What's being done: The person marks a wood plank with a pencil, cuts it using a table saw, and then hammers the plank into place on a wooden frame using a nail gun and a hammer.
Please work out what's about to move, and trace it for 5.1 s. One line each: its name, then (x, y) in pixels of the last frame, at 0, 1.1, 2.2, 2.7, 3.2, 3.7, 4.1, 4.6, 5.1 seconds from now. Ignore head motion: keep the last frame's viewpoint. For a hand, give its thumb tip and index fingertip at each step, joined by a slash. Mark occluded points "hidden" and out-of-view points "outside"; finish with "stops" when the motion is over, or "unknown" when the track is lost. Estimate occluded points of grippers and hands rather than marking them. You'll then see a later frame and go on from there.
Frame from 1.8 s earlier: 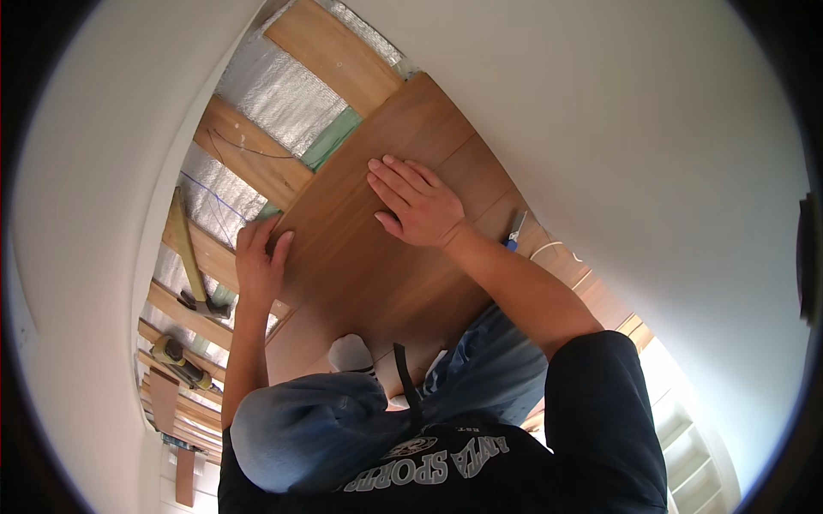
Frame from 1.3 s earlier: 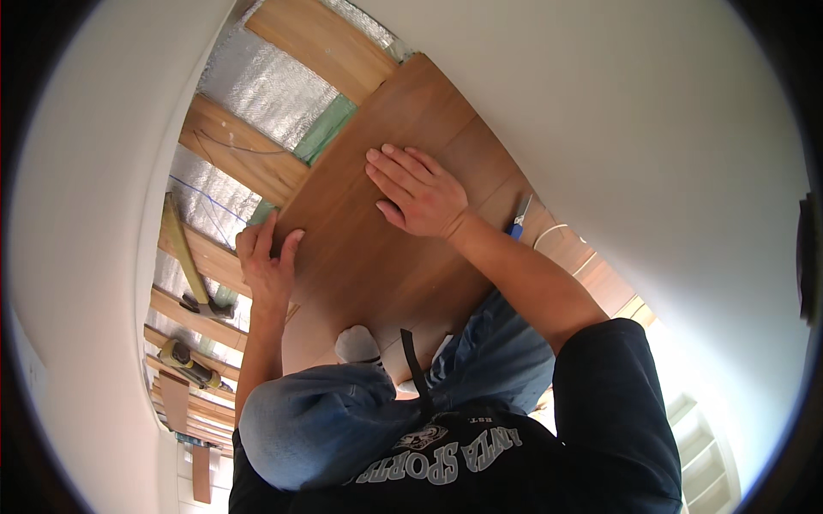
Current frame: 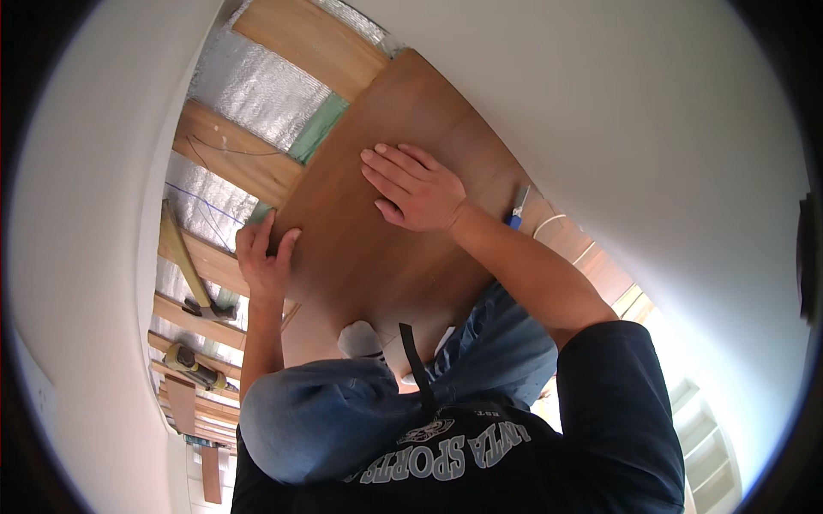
short brown floor plank: (347, 180) (326, 197) (326, 197) (326, 197) (323, 207) (323, 211) (325, 210) (331, 204) (332, 187)
claw hammer with yellowish handle: (186, 267) (186, 267) (191, 261) (253, 275) (294, 82) (305, 62) (334, 100) (274, 241) (252, 323)
blue utility knife: (517, 212) (517, 212) (404, 273) (402, 287) stops
left hand: (294, 231)/(271, 211) (268, 244)/(249, 225) (212, 285)/(192, 287) (248, 304)/(231, 295) (264, 226)/(255, 206) (276, 220)/(273, 200) (273, 218)/(274, 203) (248, 210)/(257, 192) (205, 294)/(214, 276)
right hand: (382, 196)/(367, 168) (399, 179)/(389, 152) (412, 274)/(404, 240) (300, 298)/(249, 304) (298, 79)/(278, 72) (309, 63)/(295, 64) (354, 99)/(336, 76) (295, 263)/(274, 235) (321, 175)/(312, 123)

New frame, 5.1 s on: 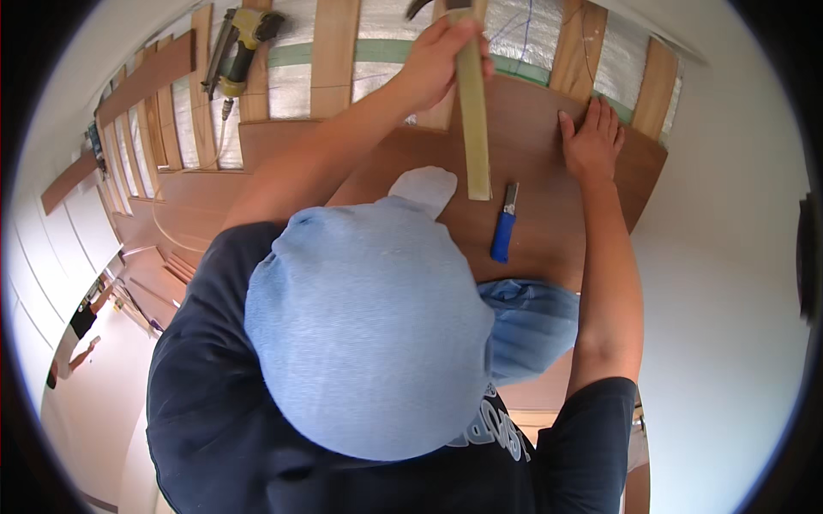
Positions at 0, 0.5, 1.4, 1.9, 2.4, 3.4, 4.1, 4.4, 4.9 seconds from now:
short brown floor plank: (561, 128) (557, 118) (562, 128) (584, 135) (578, 133) (577, 124) (584, 140) (569, 136) (561, 128)
claw hammer with yellowish handle: (471, 87) (403, 152) (368, 116) (327, 38) (364, 30) stops
left hand: (471, 27)/(484, 36) (418, 98)/(417, 112) (388, 67)/(381, 72) (353, 14)/outside (481, 78)/(491, 63) (494, 88)/(496, 72) (496, 92)/(501, 76) (516, 101)/(509, 85) (519, 101)/(516, 83)
right hand: (562, 116)/(595, 98) (562, 107)/(595, 91) (550, 101)/(584, 87) (549, 104)/(580, 89) (550, 106)/(578, 93) (566, 109)/(583, 99) (591, 117)/(601, 111) (606, 123)/(613, 116) (648, 37)/(677, 41)

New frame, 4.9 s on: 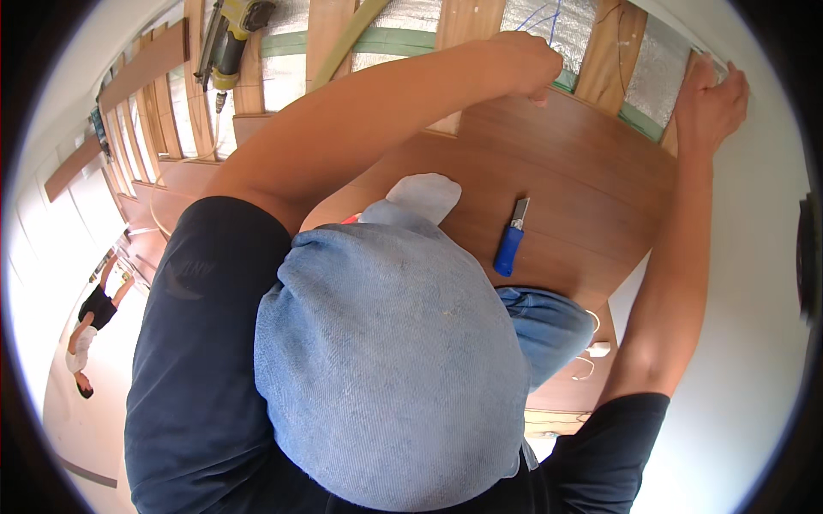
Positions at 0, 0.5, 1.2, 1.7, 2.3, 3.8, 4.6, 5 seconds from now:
red pencil: (351, 220) hidden hidden hidden hidden (686, 283) (718, 210) (708, 201)
left hand: (537, 106)/(536, 84) (519, 94)/(517, 73) (519, 83)/(551, 73) (498, 115)/(531, 92) (369, 215)/(380, 201) (602, 105)/(605, 96) (597, 115)/(604, 107) (597, 123)/(605, 114)
right hand: (690, 55)/(720, 64) (587, 144)/(617, 133) (565, 206)/(585, 191) (565, 310)/(567, 305) (534, 297)/(542, 293) (680, 272)/(679, 265) (727, 223)/(725, 223) (716, 214)/(715, 215)

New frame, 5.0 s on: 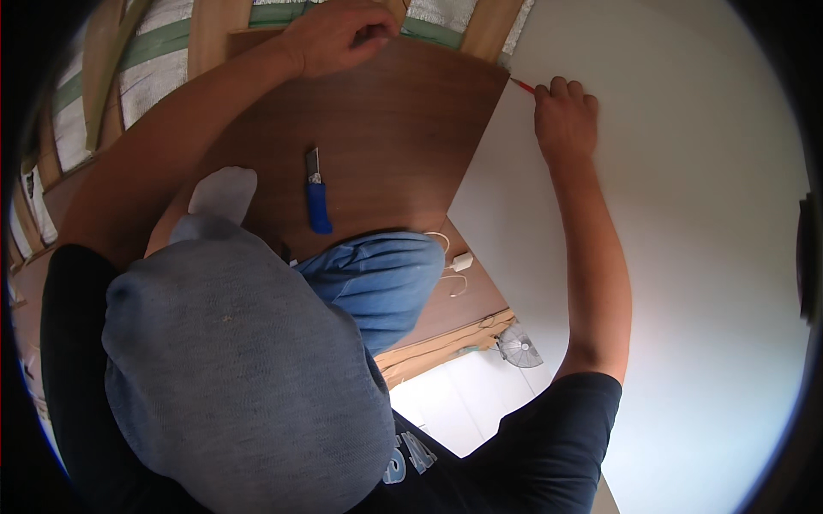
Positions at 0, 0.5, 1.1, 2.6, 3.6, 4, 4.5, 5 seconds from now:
short brown floor plank: (373, 75) (372, 73) (373, 74) (372, 75) (372, 72) (363, 63) (378, 66) (375, 58)
red pencil: (531, 89) (530, 88) (528, 88) (522, 102) (510, 131) (412, 170) (371, 157) (376, 156)
left hand: (379, 46)/(388, 34) (376, 45)/(387, 34) (374, 45)/(388, 34) (377, 44)/(388, 33) (378, 42)/(387, 32) (369, 29)/(369, 16) (333, 55)/(327, 14) (326, 57)/(324, 14)
right hand: (547, 101)/(547, 102) (544, 101)/(544, 104) (541, 102)/(543, 106) (531, 116)/(533, 119) (516, 152)/(518, 150) (410, 191)/(414, 189) (361, 170)/(369, 177) (365, 170)/(371, 174)

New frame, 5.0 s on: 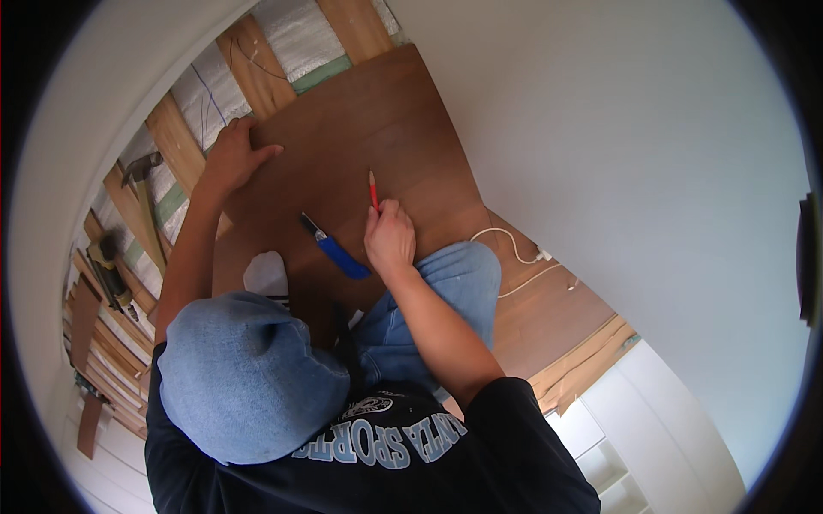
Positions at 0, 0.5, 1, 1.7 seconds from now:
short brown floor plank: (325, 120) (320, 126) (269, 113) (130, 350)
red pencil: (373, 193) (378, 191) (390, 186) (436, 260)
left hand: (276, 148)/(255, 123) (281, 149)/(254, 125) (223, 116)/(216, 120) (109, 365)/(102, 361)
right hand: (373, 209)/(383, 210) (375, 206)/(386, 205) (379, 199)/(392, 202) (308, 443)/(314, 414)

